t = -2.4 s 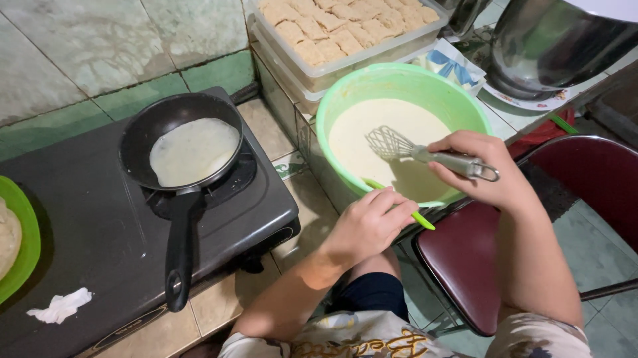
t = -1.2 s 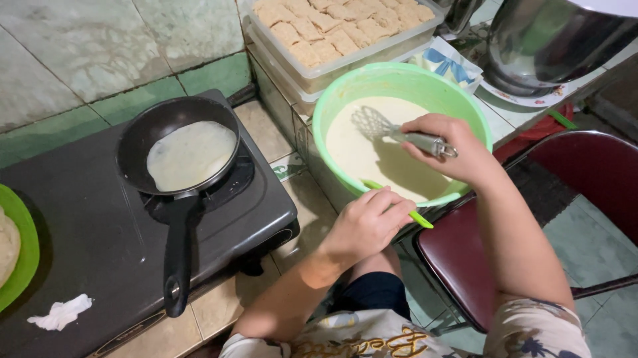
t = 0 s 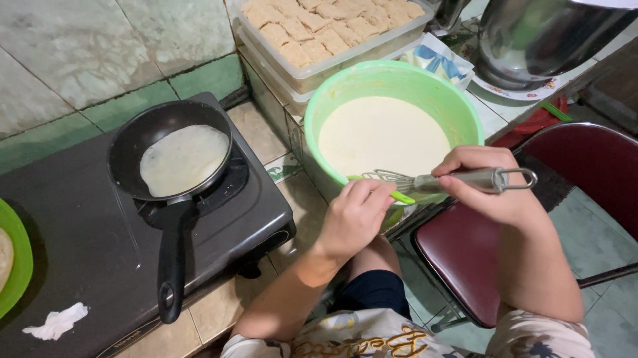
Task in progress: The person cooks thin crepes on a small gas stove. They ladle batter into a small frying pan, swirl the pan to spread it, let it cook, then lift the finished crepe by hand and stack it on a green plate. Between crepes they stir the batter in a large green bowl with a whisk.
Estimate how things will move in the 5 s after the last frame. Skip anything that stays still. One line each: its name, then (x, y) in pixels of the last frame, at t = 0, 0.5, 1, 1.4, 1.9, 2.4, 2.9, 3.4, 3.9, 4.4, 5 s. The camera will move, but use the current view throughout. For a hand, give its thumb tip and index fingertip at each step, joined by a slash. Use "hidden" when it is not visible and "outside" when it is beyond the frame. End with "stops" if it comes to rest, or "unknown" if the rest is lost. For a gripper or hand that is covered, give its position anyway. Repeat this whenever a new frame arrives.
metal whisk: (435, 183) (454, 164) (424, 139) (439, 155) (419, 155) (427, 136) (386, 139) (408, 121) (452, 152) (445, 185) (437, 128)
right hand: (446, 183)/(445, 177) (452, 164)/(459, 160) (426, 149)/(431, 138) (439, 163)/(444, 155) (422, 162)/(423, 151) (428, 146)/(434, 137) (396, 148)/(392, 134) (406, 132)/(409, 119) (452, 155)/(457, 147) (453, 191)/(452, 180) (436, 136)/(437, 127)

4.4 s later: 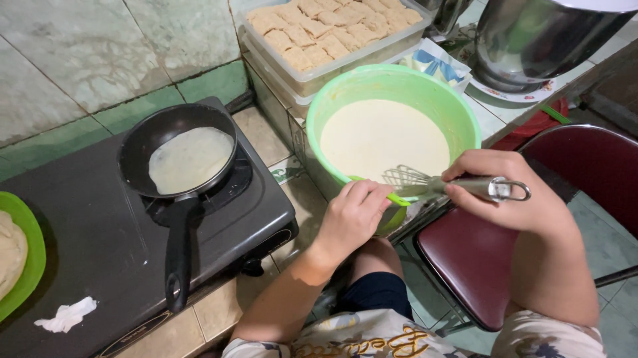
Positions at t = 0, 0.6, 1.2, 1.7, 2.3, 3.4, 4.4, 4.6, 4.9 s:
metal whisk: (443, 185) (435, 130) (427, 171) (412, 145) (444, 156) (437, 164) (438, 176) stops
green plastic ladle: (375, 188) (375, 188) (376, 189) (377, 189) (375, 188) (369, 110) (368, 111) (385, 126) (363, 141)
left hand: (387, 203)/(390, 188) (388, 203)/(390, 188) (387, 205)/(390, 188) (388, 203)/(389, 188) (387, 201)/(389, 187) (377, 107)/(379, 96) (383, 107)/(391, 94) (395, 117)/(405, 108) (371, 117)/(381, 115)
right hand: (451, 191)/(450, 180) (434, 138)/(436, 129) (433, 179)/(427, 169) (414, 156)/(413, 144) (440, 164)/(440, 155) (431, 172)/(433, 161) (428, 181)/(434, 181) (429, 183)/(435, 183) (432, 184)/(438, 184)

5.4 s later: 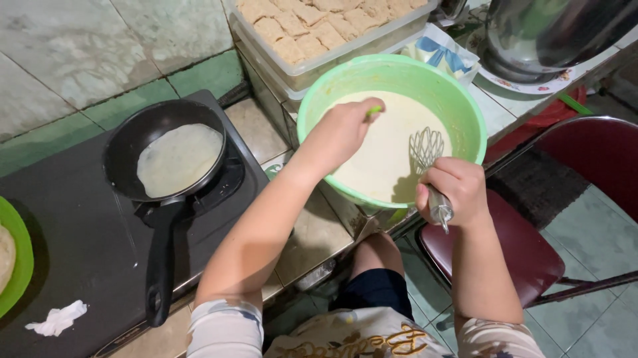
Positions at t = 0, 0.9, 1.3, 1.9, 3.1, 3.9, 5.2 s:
metal whisk: (432, 177) (431, 177) (430, 178) (432, 178) (425, 177) (431, 179) (429, 141)
green plastic ladle: (367, 117) (350, 140) (372, 144) (375, 161) (370, 166) (389, 180) (351, 178)
left hand: (369, 115)/(379, 106) (365, 132)/(369, 134) (371, 143)/(384, 132) (389, 158)/(394, 159) (371, 168)/(381, 160) (395, 192)/(408, 168) (357, 170)/(358, 161)
right hand: (423, 185)/(428, 185) (421, 185)/(428, 185) (422, 186)/(427, 186) (422, 185)/(429, 185) (413, 179)/(421, 181) (418, 177)/(430, 175) (432, 145)/(433, 136)

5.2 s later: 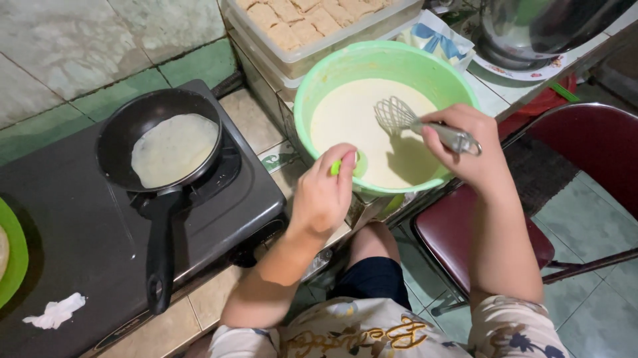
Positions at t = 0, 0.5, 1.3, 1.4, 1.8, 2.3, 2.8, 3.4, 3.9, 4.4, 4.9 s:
metal whisk: (424, 127) (394, 126) (435, 165) (441, 165) (443, 130) (411, 118) (413, 158) (380, 126) (425, 157) (396, 141) (373, 175)
left hand: (352, 156)/(353, 147) (358, 169)/(357, 155) (349, 163)/(347, 153) stops
right hand: (426, 131)/(427, 123) (405, 129)/(399, 120) (450, 157)/(443, 153) (455, 158)/(448, 154) (439, 129)/(443, 124) (418, 119)/(416, 112) (418, 161)/(412, 153) (389, 136)/(380, 123) (433, 164)/(423, 153) (396, 158)/(391, 142) (369, 196)/(356, 154)

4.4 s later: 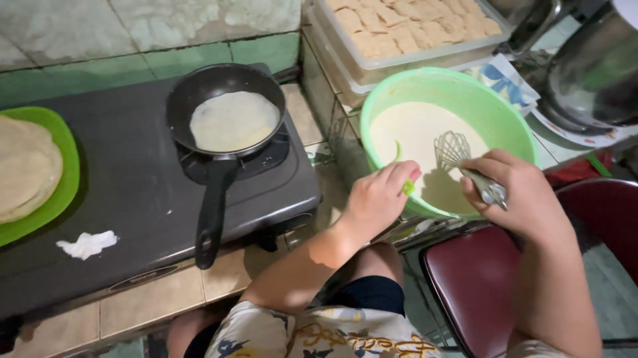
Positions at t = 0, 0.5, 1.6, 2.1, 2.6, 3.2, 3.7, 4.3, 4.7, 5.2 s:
metal whisk: (469, 169) (441, 195) (447, 197) (475, 201) (510, 215) (487, 218) (485, 219) (480, 218) stops
green plastic ladle: (404, 172) (401, 175) (411, 178) (436, 195) (455, 207) (457, 214) (456, 213) (453, 214) stops
left hand: (413, 179)/(413, 169) (413, 181)/(411, 166) (423, 186)/(425, 157) (447, 210)/(460, 165) (462, 222)/(475, 188) (455, 228)/(477, 195) (438, 218)/(475, 197) (440, 221)/(477, 199) (433, 222)/(474, 200) (432, 216)/(474, 194)
right hand: (464, 186)/(461, 169) (431, 215)/(430, 172) (429, 203)/(431, 170) (469, 220)/(467, 185) (494, 229)/(506, 206) (464, 240)/(486, 215) (468, 250)/(480, 217) (476, 252)/(478, 212) (479, 247)/(473, 212) (487, 249)/(483, 206)

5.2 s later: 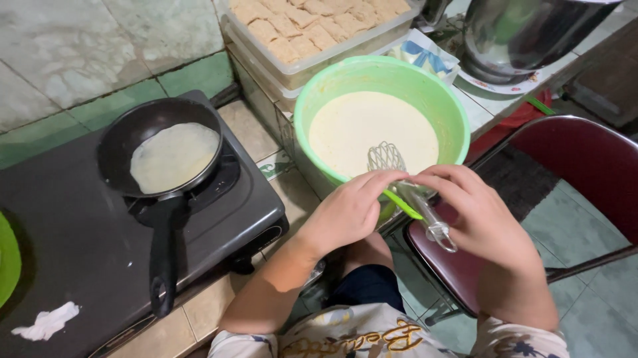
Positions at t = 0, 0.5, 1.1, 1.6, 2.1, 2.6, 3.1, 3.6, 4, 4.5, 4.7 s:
metal whisk: (409, 193) (390, 194) stops
green plastic ladle: (387, 194) (365, 193) stops
small black frying pan: (161, 149) (161, 149) (166, 148) (166, 143) (86, 99) outside outside outside (106, 103) (149, 137) (156, 140)
thin pale crepe: (174, 157) (174, 157) (174, 157) (167, 154) (82, 118) outside outside stops
left hand: (372, 202)/(402, 172) (336, 211)/(344, 187) (173, 290)/(164, 270) (36, 304)/(20, 290) outside outside outside outside (59, 257)/(84, 241) (186, 202)/(218, 208) (196, 205)/(221, 202)
right hand: (430, 220)/(414, 181) (389, 282)/(379, 247) (194, 226)/(178, 245) (164, 215)/(160, 222) (126, 213)/(122, 210) (16, 232)/(27, 227) (40, 250)/(33, 237) (1, 243)/outside (157, 200)/(151, 196) (196, 216)/(200, 220) (193, 216)/(208, 223)

